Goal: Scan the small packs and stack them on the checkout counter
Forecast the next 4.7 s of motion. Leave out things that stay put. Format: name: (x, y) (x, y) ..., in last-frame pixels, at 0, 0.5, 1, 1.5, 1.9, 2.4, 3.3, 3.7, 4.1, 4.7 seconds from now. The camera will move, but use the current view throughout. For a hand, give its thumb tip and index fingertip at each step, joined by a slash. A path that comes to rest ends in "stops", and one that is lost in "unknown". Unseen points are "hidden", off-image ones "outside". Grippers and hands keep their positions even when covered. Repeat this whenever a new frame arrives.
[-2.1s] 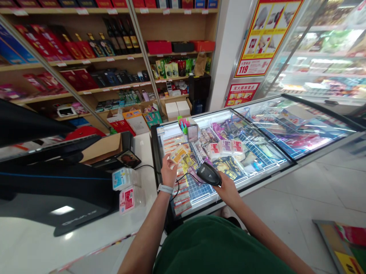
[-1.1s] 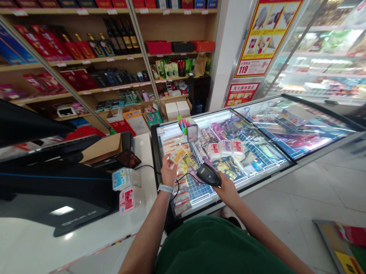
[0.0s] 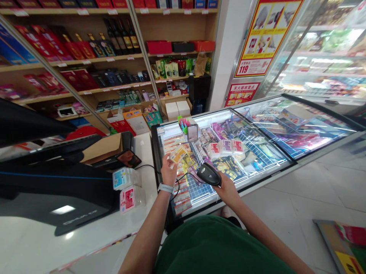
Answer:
black handheld barcode scanner: (209, 174) (209, 175) (209, 175) (209, 174) (209, 175) (210, 176) (212, 178) (215, 180) (218, 181) (221, 180)
small clear pack with yellow label: (178, 155) (178, 154) (178, 154) (178, 154) (179, 155) (179, 156) (183, 159) (191, 158) (203, 153) (213, 148)
right hand: (215, 184)/(212, 175) (215, 184)/(212, 176) (215, 184)/(212, 177) (216, 184)/(212, 176) (215, 184)/(212, 177) (216, 185)/(213, 177) (218, 188)/(215, 181) (221, 190)/(218, 182) (224, 191)/(221, 185) (228, 191)/(223, 184)

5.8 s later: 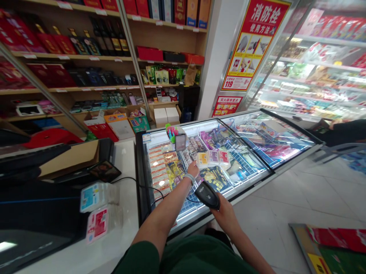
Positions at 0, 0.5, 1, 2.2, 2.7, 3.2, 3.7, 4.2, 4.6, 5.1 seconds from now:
black handheld barcode scanner: (208, 195) (206, 196) (205, 196) (203, 198) (210, 194) (205, 191) (206, 191) (205, 190) (210, 187) (209, 186)
small clear pack with blue label: (91, 197) (91, 197) (91, 197) (91, 197) (91, 197) (96, 193) (103, 191) (121, 188) (148, 181) (160, 182)
right hand: (214, 207)/(210, 198) (212, 207)/(208, 198) (211, 207)/(208, 200) (209, 210)/(206, 201) (216, 205)/(212, 195) (213, 202)/(208, 194) (214, 201)/(209, 194) (212, 200)/(209, 192) (216, 198)/(212, 189) (215, 197)/(212, 189)

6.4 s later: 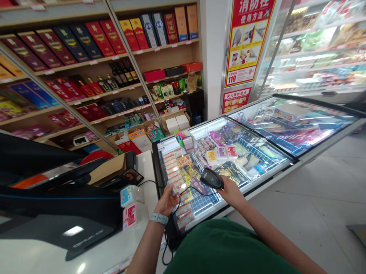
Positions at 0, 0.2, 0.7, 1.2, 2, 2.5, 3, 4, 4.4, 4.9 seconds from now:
small clear pack with blue label: (173, 188) (173, 188) (171, 185) (178, 181) (179, 177) (178, 171) (177, 168) stops
left hand: (173, 185)/(175, 186) (169, 183)/(174, 185) (164, 182)/(176, 179) (171, 185)/(173, 180) (176, 183)/(174, 185) (174, 178)/(173, 177) (173, 176)/(171, 174) stops

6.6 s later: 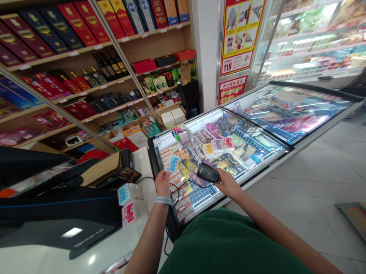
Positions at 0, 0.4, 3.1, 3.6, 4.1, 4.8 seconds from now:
small clear pack with blue label: (173, 164) (178, 163) (207, 149) stops
left hand: (169, 171)/(168, 170) (176, 170)/(174, 169) (201, 156)/(200, 153) unknown

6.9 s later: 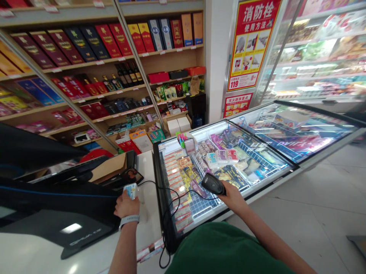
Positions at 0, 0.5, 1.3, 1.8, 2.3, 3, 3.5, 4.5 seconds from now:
small clear pack with blue label: (131, 191) (138, 185) (166, 177) (175, 176) (176, 177) (183, 191) (179, 186) (185, 181)
left hand: (136, 195)/(126, 191) (142, 190)/(133, 184) (170, 183)/(161, 172) (169, 178)/(172, 177) (174, 181)/(174, 179) (181, 185)/(187, 184) (172, 180)/(183, 179) (178, 185)/(179, 187)

